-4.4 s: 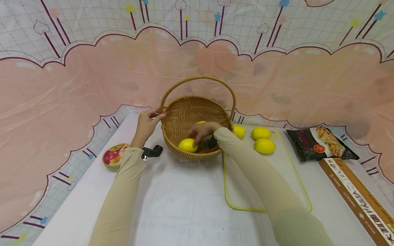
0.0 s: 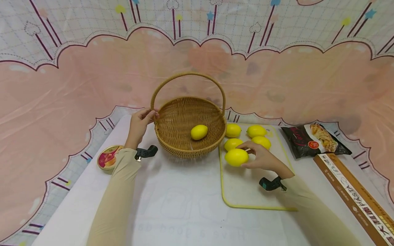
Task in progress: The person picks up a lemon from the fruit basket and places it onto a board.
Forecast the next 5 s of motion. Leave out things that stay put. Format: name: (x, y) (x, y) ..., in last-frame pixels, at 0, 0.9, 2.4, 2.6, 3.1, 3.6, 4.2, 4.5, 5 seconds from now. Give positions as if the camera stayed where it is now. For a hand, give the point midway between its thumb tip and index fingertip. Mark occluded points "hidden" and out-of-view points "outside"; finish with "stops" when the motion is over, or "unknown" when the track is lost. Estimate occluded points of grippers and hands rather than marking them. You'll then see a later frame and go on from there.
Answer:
yellow lemon: (236, 157) (234, 168) (236, 165) (236, 165) (236, 165) (237, 166) (234, 168) stops
right hand: (234, 157) (232, 167) (234, 164) (234, 164) (234, 164) (234, 164) (241, 146) (236, 134) (208, 123)

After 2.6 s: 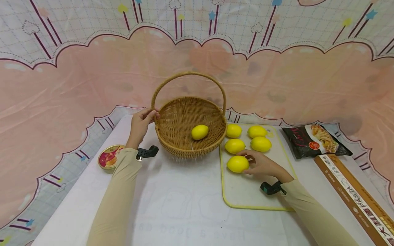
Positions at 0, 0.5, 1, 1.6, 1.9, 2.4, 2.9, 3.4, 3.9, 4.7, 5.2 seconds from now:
yellow lemon: (199, 132) (199, 132) (199, 132) (199, 132) (199, 132) (199, 132) (199, 132) (200, 132) (198, 133) (191, 140) (192, 141)
right hand: (235, 164) (235, 164) (235, 164) (242, 146) (237, 133) (209, 122) (195, 122) (193, 123) (192, 126) (187, 135) (188, 139)

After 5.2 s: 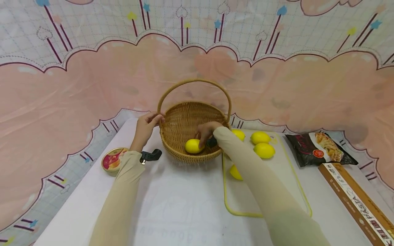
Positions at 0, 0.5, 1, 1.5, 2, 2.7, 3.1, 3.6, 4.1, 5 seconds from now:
yellow lemon: (195, 146) (191, 147) (192, 147) (192, 146) (189, 142) (184, 126) (184, 122) (195, 125) (216, 128) (260, 147)
right hand: (191, 143) (189, 145) (187, 145) (188, 144) (186, 142) (181, 126) (182, 122) (193, 125) (214, 128) (258, 148)

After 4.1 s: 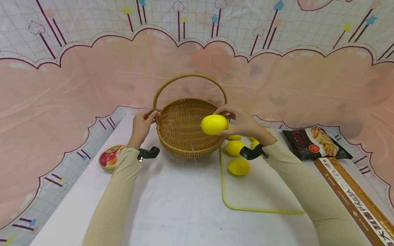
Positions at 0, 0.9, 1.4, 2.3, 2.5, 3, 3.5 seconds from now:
yellow lemon: (214, 124) (258, 143) (266, 155) (265, 165) stops
right hand: (212, 124) (256, 143) (263, 155) (262, 164) stops

